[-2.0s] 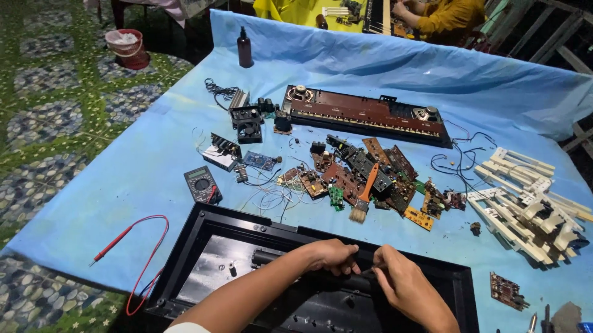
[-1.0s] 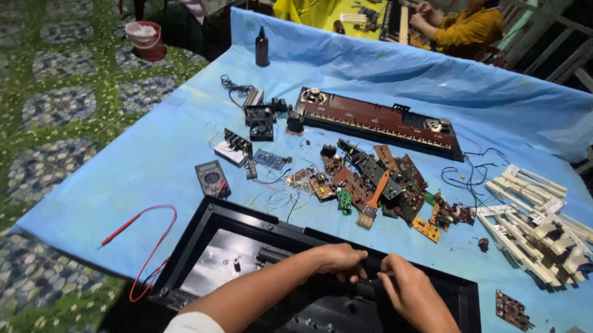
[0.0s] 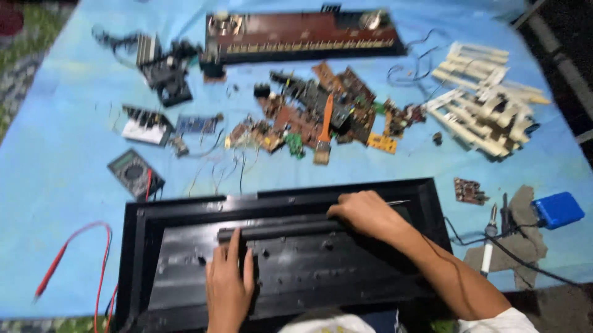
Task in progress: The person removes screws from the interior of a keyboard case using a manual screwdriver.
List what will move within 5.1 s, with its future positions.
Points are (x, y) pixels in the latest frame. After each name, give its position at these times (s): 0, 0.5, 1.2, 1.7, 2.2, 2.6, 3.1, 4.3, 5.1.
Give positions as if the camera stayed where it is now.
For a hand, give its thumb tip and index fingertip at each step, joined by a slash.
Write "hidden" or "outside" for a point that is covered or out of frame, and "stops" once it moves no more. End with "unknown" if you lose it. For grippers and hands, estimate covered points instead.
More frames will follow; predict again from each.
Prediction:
slim metal screwdriver with brass cap: (385, 205) (385, 192) (395, 194) (393, 189) (393, 192) (415, 158) (396, 161) (404, 160) (267, 127)
left hand: (250, 254)/(240, 227) (252, 252)/(244, 226) (251, 253)/(241, 227) (250, 252)/(240, 227) (249, 256)/(239, 229) (248, 262)/(237, 234) (248, 261)/(239, 231) (249, 260)/(239, 232) (170, 251)/(132, 236)
right hand: (344, 215)/(335, 212) (344, 212)/(343, 211) (356, 216)/(345, 213) (355, 212)/(347, 212) (355, 210)/(353, 206) (401, 162)/(399, 162) (385, 165)/(385, 161) (403, 162)/(412, 170) (263, 146)/(227, 67)

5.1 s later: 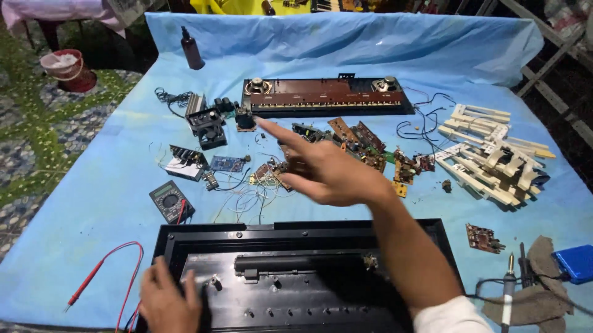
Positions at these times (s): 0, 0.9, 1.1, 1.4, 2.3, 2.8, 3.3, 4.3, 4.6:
slim metal screwdriver with brass cap: (292, 165) (286, 216) (291, 209) (290, 221) (293, 238) (294, 239) (300, 240) (296, 252) (294, 256)
left hand: (193, 277)/(162, 260) (150, 301)/(142, 298) (149, 302)/(142, 299) (150, 302)/(142, 297) (150, 299)/(146, 306) stops
right hand: (287, 180)/(265, 119) (279, 220)/(269, 221) (282, 215)/(273, 211) (285, 227)/(278, 230) (287, 243)/(288, 242) (287, 244)/(289, 243) (294, 246)/(302, 239) (293, 247)/(303, 244) (290, 250)/(301, 245)

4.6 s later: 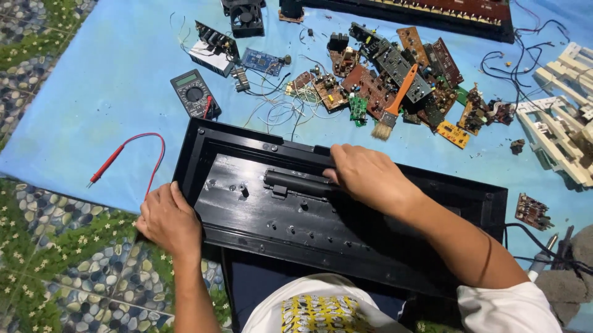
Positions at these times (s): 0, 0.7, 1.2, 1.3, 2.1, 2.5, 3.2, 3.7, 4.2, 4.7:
slim metal screwdriver with brass cap: (334, 176) (334, 173) (332, 173) (334, 170) (332, 173) (333, 172) (334, 171) (334, 172) (348, 153) (379, 164)
right hand: (331, 169)/(344, 166) (335, 171)/(341, 160) (336, 171)/(337, 160) (334, 169)/(337, 160) (336, 170)/(336, 160) (336, 170)/(336, 159) (337, 173)/(340, 162) (338, 170)/(340, 160) (337, 154)/(339, 146) (336, 177)/(334, 176)

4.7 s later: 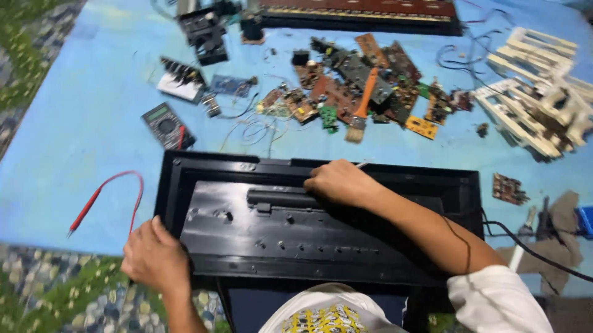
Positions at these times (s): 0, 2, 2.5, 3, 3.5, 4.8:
slim metal screwdriver with brass cap: (356, 167) (344, 161) (348, 163) (352, 164) (358, 164) (476, 136)
right hand: (317, 186)/(316, 186) (318, 192)/(318, 186) (315, 187)/(319, 189) (322, 188)/(326, 188) (327, 187)/(326, 185) (470, 146)/(469, 146)

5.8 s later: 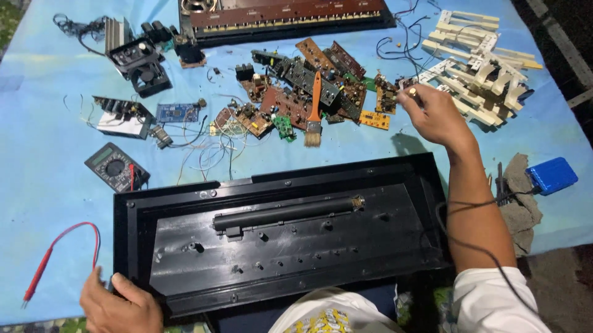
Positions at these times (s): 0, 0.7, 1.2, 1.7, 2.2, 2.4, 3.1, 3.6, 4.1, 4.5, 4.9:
slim metal screwdriver with brass cap: (408, 94) (264, 208) (281, 210) (286, 209) (286, 210) (287, 210) (282, 219) stops
left hand: (117, 277)/(94, 271) (227, 249)/(226, 217) (227, 252)/(236, 218) (225, 254)/(238, 220) stops
right hand: (401, 98)/(401, 102) (257, 216)/(252, 209) (273, 215)/(269, 208) (279, 211)/(275, 206) (278, 212)/(277, 209) (278, 211)/(277, 208) (281, 216)/(285, 210) (287, 217)/(288, 209) (283, 216)/(288, 202) (285, 211)/(289, 203) (285, 214)/(287, 207)

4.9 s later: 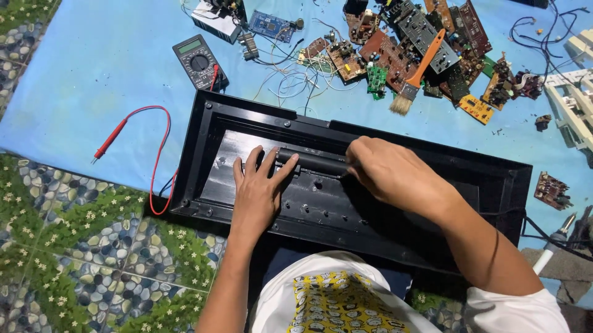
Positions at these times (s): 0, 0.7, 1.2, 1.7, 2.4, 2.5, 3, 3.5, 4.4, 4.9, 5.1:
slim metal screwdriver with brass cap: (349, 170) (348, 172) (351, 171) (348, 173) (373, 176) (373, 173) (379, 164) (472, 125) (531, 123) (445, 92) (340, 124)
left hand: (276, 181)/(300, 158) (276, 181)/(300, 157) (275, 181)/(300, 158) (276, 180)/(299, 158) (274, 183)/(300, 159) (275, 182)/(300, 157) (273, 188)/(294, 157) (271, 192)/(294, 159) (273, 190)/(294, 159) (268, 185)/(294, 155) (270, 183)/(289, 165)
right hand: (354, 168)/(358, 162) (354, 175)/(354, 168) (356, 171)/(361, 160) (355, 181)/(356, 170) (346, 178)/(347, 178) (342, 174)/(345, 175) (343, 179)/(345, 173) (470, 123)/(463, 113) (518, 127)/(523, 130) (446, 82)/(437, 84) (337, 122)/(331, 121)

